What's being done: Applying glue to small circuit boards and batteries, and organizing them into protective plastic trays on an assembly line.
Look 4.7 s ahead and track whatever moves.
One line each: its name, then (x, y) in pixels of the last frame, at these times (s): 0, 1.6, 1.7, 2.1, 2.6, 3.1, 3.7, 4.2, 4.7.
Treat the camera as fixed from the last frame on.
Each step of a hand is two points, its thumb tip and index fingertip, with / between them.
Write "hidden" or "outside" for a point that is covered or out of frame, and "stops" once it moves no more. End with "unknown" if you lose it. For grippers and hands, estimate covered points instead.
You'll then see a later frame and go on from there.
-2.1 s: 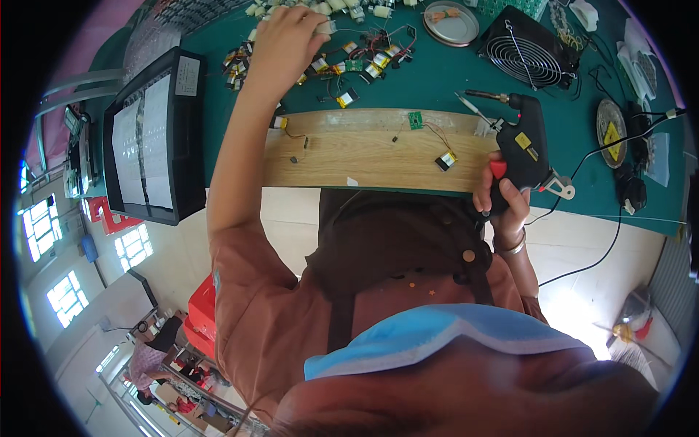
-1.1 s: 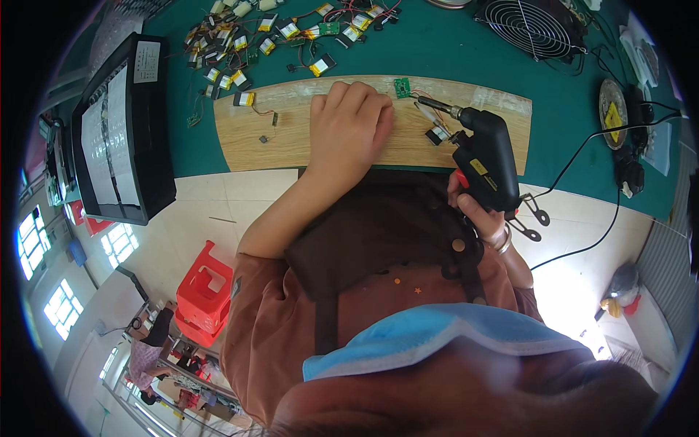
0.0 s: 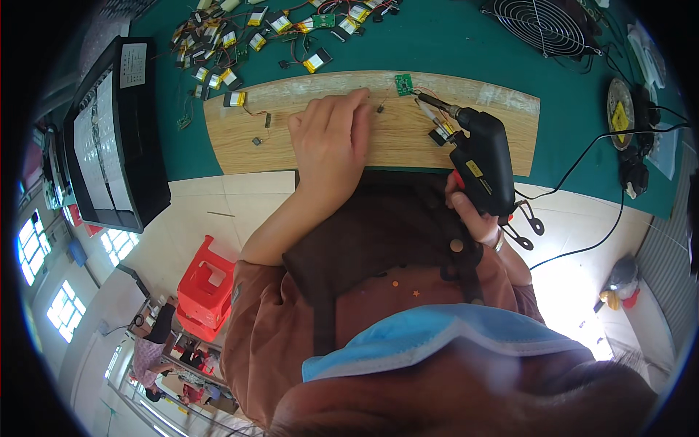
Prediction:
left hand: (366, 111)/(365, 99) (383, 106)/(382, 99) (384, 106)/(382, 99) (386, 106)/(384, 99) (385, 106)/(383, 101) (387, 105)/(383, 102) (387, 106)/(383, 101) (399, 125)/(391, 113) (388, 119)/(386, 107)
right hand: (451, 198)/(450, 186) (444, 190)/(453, 173) (444, 190)/(454, 173) (445, 191)/(455, 173) (444, 191)/(454, 172) (444, 189)/(454, 170) (447, 189)/(454, 171) (453, 189)/(456, 178) (454, 192)/(455, 180)

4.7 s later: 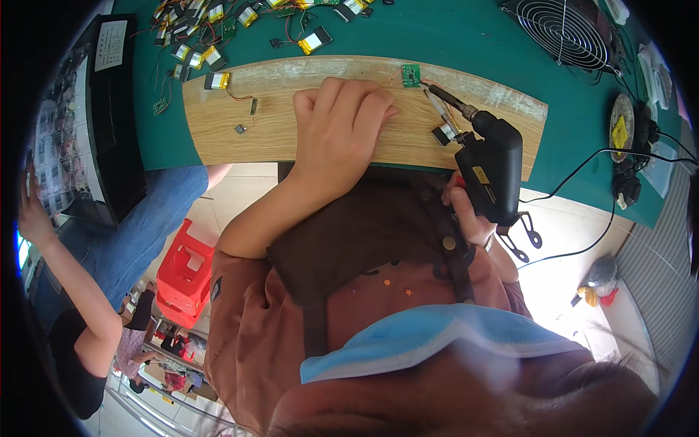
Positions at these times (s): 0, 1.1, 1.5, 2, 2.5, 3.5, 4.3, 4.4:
black soldering gun: (490, 163) (480, 160) (479, 159) (477, 159) (475, 159) (501, 162) (566, 85) (568, 82)
left hand: (387, 111)/(387, 98) (384, 103)/(388, 97) (383, 104)/(385, 99) (384, 102)/(386, 99) (385, 103)/(387, 98) (391, 101)/(391, 95) (350, 122)/(345, 109) (352, 123)/(347, 111)
right hand: (450, 191)/(451, 180) (443, 191)/(447, 178) (442, 192)/(449, 173) (440, 192)/(452, 164) (439, 191)/(449, 171) (456, 190)/(454, 175) (540, 133)/(522, 105) (539, 129)/(522, 102)

